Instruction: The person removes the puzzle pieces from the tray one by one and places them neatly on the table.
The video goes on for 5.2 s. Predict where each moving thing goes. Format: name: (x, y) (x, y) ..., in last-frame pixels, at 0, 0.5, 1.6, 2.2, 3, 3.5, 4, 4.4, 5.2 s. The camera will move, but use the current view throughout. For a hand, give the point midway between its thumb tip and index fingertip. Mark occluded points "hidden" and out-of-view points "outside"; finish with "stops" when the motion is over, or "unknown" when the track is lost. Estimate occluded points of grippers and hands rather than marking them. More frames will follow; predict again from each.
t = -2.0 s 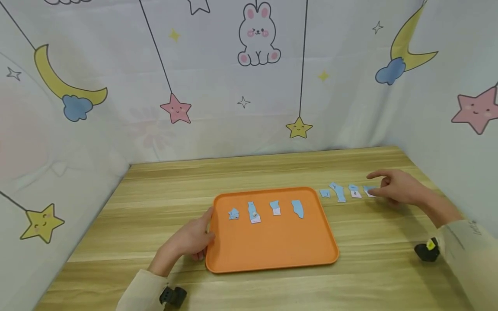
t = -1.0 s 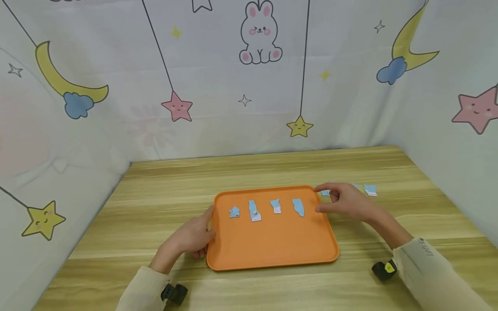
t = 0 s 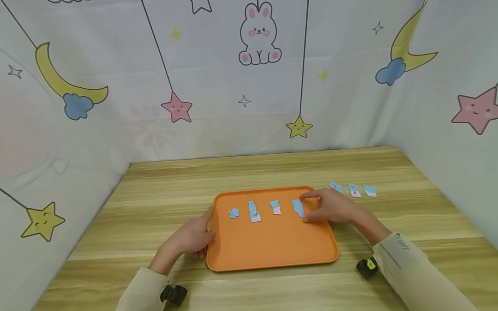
long plain blue puzzle piece: (298, 207) (298, 207) (299, 209) (304, 206) (312, 206) (319, 204) (331, 201) (333, 207) (333, 214)
right hand: (296, 208) (294, 208) (295, 209) (301, 207) (310, 207) (316, 205) (328, 202) (330, 207) (330, 214)

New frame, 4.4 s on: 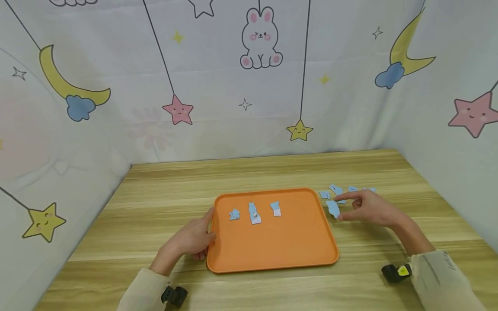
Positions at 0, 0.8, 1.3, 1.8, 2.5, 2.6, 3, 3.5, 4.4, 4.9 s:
long plain blue puzzle piece: (333, 209) (333, 216) (335, 223) stops
right hand: (330, 209) (330, 216) (329, 213) (320, 208) (297, 205) (295, 205) (286, 205) (277, 207) (273, 209) (273, 208)

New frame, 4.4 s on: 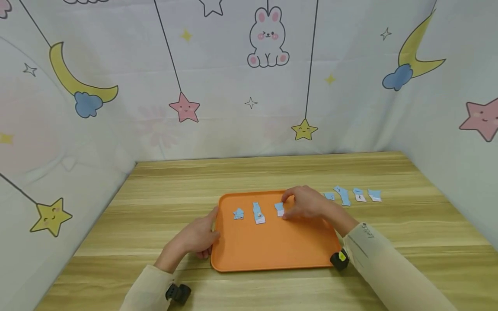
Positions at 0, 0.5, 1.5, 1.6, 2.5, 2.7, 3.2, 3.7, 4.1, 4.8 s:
short blue and white puzzle piece: (279, 209) (279, 210) (282, 208) (284, 208) (302, 209) (306, 208) (320, 209) (332, 211) (344, 211) (354, 214)
right hand: (277, 209) (277, 208) (281, 207) (283, 207) (300, 209) (304, 209) (318, 210) (330, 211) (342, 211) (351, 212)

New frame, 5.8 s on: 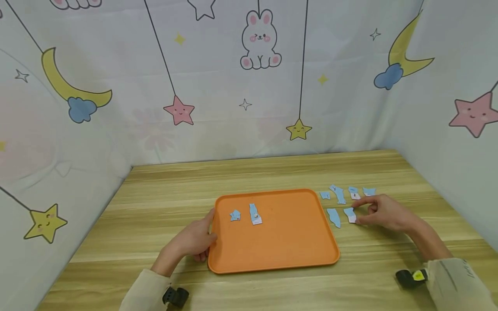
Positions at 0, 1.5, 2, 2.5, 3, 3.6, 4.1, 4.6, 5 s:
right hand: (347, 213) (342, 206) (328, 203) (298, 201) (273, 206) (256, 211) (251, 213) stops

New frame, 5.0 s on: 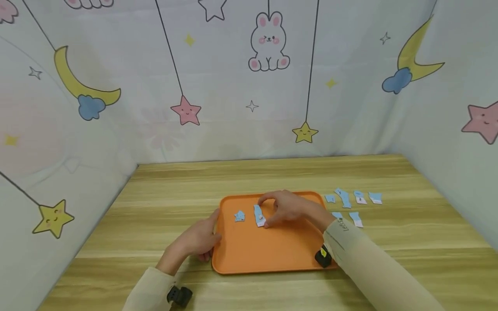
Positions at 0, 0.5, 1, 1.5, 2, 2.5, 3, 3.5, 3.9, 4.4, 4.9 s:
long blue and white patterned puzzle piece: (259, 216) (266, 216) (275, 214) (294, 209) (320, 210) (342, 212) (367, 214) (376, 217) stops
right hand: (257, 215) (262, 213) (272, 212) (290, 208) (316, 210) (337, 212) (362, 213) (370, 215) (369, 215) (370, 213) (360, 200)

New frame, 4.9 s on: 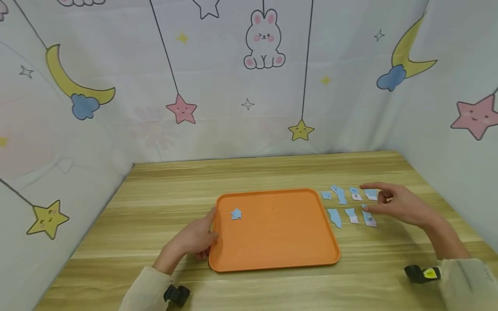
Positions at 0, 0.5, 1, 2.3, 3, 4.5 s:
right hand: (355, 197) (320, 194) (289, 199) (247, 205) (240, 210) (238, 211)

